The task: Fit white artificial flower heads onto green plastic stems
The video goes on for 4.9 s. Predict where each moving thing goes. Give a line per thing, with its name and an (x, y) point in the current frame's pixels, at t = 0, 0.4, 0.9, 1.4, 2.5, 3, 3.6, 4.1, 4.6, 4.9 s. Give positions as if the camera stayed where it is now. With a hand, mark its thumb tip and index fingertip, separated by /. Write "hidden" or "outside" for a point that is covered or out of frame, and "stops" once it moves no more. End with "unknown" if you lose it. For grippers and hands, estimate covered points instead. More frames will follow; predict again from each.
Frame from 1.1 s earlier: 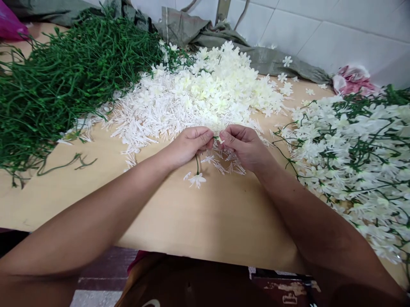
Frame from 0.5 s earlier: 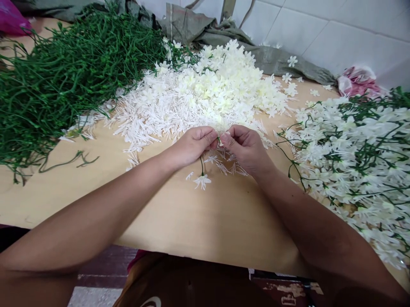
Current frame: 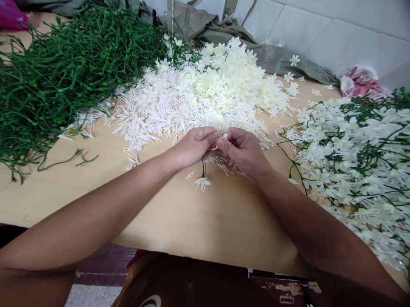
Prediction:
green stem with white flowers: (204, 160) (203, 160) (205, 161) (209, 160) (302, 102) hidden hidden hidden hidden hidden
branched green plastic stem: hidden hidden hidden hidden hidden hidden hidden (182, 89) (189, 124) (150, 100)
left hand: (220, 136)/(210, 147) (221, 135)/(209, 148) (220, 134)/(213, 147) (223, 134)/(214, 149) (224, 124)/(227, 134) (230, 145)/(234, 154) (197, 147)/(204, 148) (176, 85)/(193, 97) (184, 91)/(189, 95) (163, 92)/(170, 83)
right hand: (216, 141)/(228, 149) (216, 138)/(222, 148) (217, 134)/(222, 145) (221, 135)/(227, 143) (313, 109)/(300, 123) unknown

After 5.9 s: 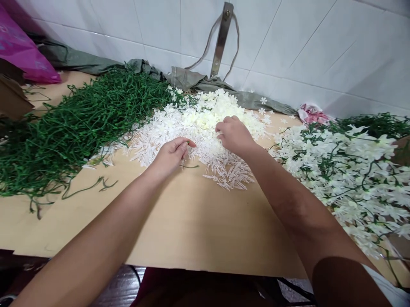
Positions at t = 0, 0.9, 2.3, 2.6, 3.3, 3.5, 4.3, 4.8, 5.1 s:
branched green plastic stem: (183, 162) (190, 168) (194, 175) (194, 174) (194, 172) (195, 170) (202, 158) (188, 154) (193, 163)
green stem with white flowers: hidden hidden hidden hidden (354, 143) (367, 132) hidden hidden hidden
left hand: (189, 144)/(196, 147) (201, 153)/(202, 152) (207, 155)/(202, 160) unknown
right hand: (221, 134)/(217, 134) (223, 153)/(221, 147) (210, 156)/(204, 158) (211, 159)/(205, 161) (354, 141)/(349, 144) (364, 130)/(350, 132) (246, 153)/(246, 155) (229, 179)/(227, 173) (224, 170)/(221, 168)

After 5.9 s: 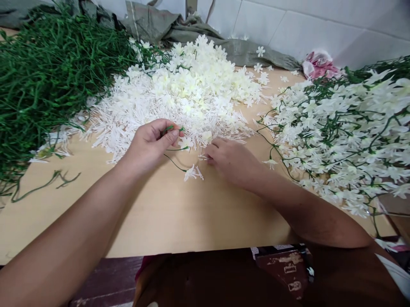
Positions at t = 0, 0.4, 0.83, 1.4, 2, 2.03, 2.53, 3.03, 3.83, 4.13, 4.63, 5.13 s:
branched green plastic stem: (168, 148) (174, 153) (181, 155) (181, 154) (170, 145) (169, 145) (152, 133) (157, 153) (163, 154) (163, 154) (163, 149) (164, 151)
left hand: (182, 133)/(179, 133) (190, 138)/(185, 137) (195, 139)/(194, 139) (191, 137)/(196, 139) (180, 123)/(179, 129) (180, 123)/(179, 129) (159, 111)/(162, 117) (169, 144)/(171, 138) (181, 140)/(177, 142) (185, 141)/(179, 140) (185, 135)/(180, 130) (185, 136)/(179, 135)
right hand: (213, 156)/(209, 158) (216, 144)/(216, 142) (211, 143)/(209, 141) (211, 135)/(210, 138) (208, 140)/(211, 145) (209, 140)/(212, 144) (224, 147)/(227, 151) (209, 146)/(210, 150) (187, 136)/(190, 142) (185, 134)/(191, 140) (182, 129)/(191, 133) (172, 153)/(185, 127)

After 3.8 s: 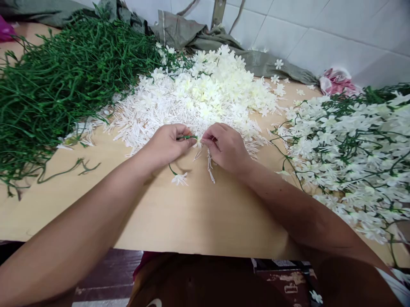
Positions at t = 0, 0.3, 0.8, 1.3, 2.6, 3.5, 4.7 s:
branched green plastic stem: (178, 153) (180, 153) (181, 149) (182, 150) (185, 154) (191, 160) (197, 165)
white artificial flower head: (200, 142) (202, 141) (205, 137) (205, 136) (208, 140) (207, 144) (211, 145)
left hand: (198, 142)/(192, 143) (203, 143)/(196, 142) (205, 137)/(198, 131) (204, 138)/(198, 136) (203, 134)/(198, 147) (207, 141)/(197, 151) (209, 147)/(200, 158)
right hand: (204, 138)/(206, 144) (203, 136)/(207, 143) (204, 131)/(209, 136) (192, 152)/(204, 129) (209, 136)/(220, 145) (201, 147)/(212, 153) (203, 154)/(215, 151)

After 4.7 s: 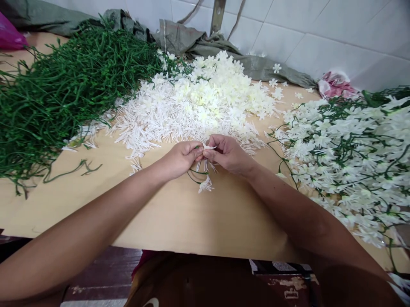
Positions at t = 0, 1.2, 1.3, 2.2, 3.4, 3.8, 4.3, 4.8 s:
branched green plastic stem: (193, 166) (189, 162) (191, 164) (201, 150) hidden hidden hidden hidden
white artificial flower head: (208, 148) (209, 143) (208, 145) (211, 136) hidden hidden hidden hidden
short green plastic stem: hidden hidden hidden hidden (179, 113) (175, 117) (194, 136) (194, 138)
left hand: (206, 149)/(197, 160) (213, 145)/(197, 157) (214, 145)/(198, 157) (201, 125)/(196, 141) (188, 114)/(193, 117) (186, 117)/(191, 121) (207, 141)/(207, 139) (208, 139)/(206, 146)
right hand: (199, 156)/(212, 153) (206, 149)/(211, 152) (204, 153)/(209, 154) (199, 130)/(210, 137) unknown

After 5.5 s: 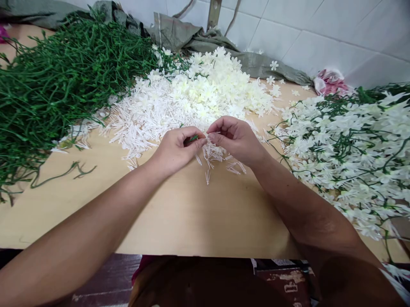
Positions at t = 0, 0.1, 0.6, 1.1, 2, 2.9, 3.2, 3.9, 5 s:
short green plastic stem: (193, 139) (192, 139) (170, 118) (194, 137) (191, 138) (189, 131) (189, 131) (195, 133) (184, 128)
white artificial flower head: hidden hidden hidden (212, 134) (217, 132) (207, 134) (205, 134) (204, 133) (197, 133)
left hand: (206, 141)/(204, 145) (205, 141)/(203, 146) (186, 124)/(184, 116) (208, 139)/(209, 140) (204, 139)/(205, 138) (201, 133)/(198, 137) (201, 133)/(200, 137) (204, 134)/(201, 139) (198, 132)/(194, 131)
right hand: (204, 137)/(210, 136) (207, 132)/(213, 132) (218, 126)/(218, 123) (212, 136)/(212, 137) (219, 134)/(218, 134) (204, 136)/(211, 132) (209, 136)/(202, 136) (211, 136)/(205, 143) (209, 135)/(205, 138)

